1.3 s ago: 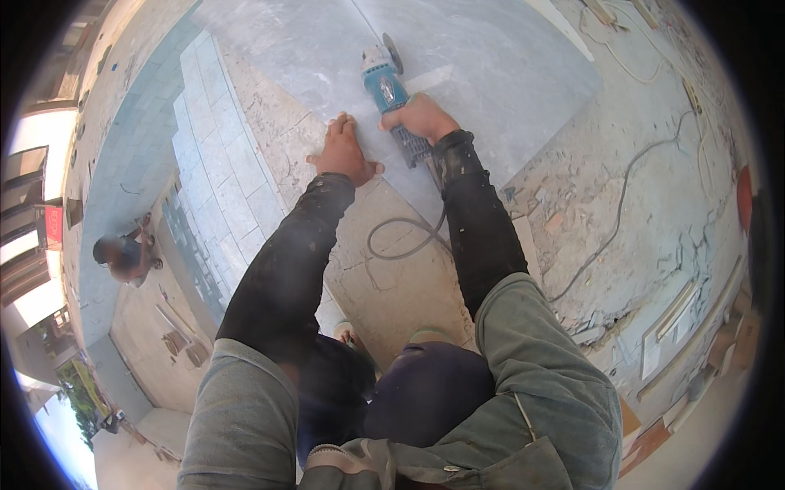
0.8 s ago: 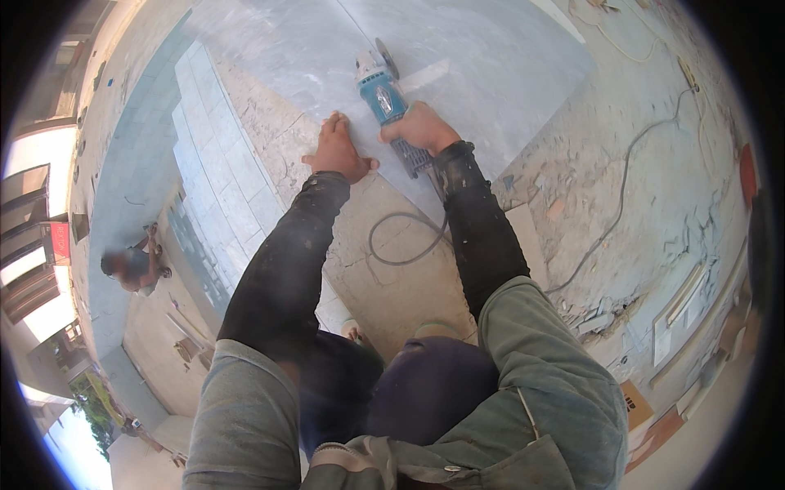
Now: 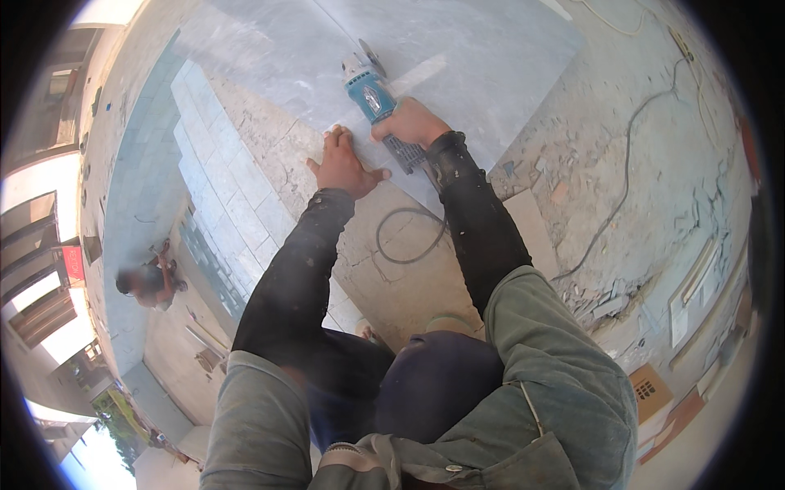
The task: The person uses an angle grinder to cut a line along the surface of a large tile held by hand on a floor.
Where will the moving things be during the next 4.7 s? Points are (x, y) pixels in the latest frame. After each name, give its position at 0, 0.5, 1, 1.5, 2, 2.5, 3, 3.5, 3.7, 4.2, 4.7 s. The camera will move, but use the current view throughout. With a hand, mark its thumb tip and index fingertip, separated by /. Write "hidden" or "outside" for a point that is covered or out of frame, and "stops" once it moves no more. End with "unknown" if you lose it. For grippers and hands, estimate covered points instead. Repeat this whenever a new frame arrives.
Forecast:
blue corded angle grinder: (373, 99) (369, 91) (380, 113) (395, 134) (377, 111) (373, 97) (381, 112) (394, 134) (399, 143) (389, 126) (383, 117)
right hand: (374, 137)/(387, 130) (369, 125)/(380, 120) (383, 151)/(396, 144) (402, 176)/(407, 167) (380, 148)/(391, 141) (374, 133)/(384, 129) (387, 151)/(393, 143) (403, 174)/(412, 167) (406, 186)/(416, 176) (394, 169)/(407, 160) (387, 156)/(398, 147)

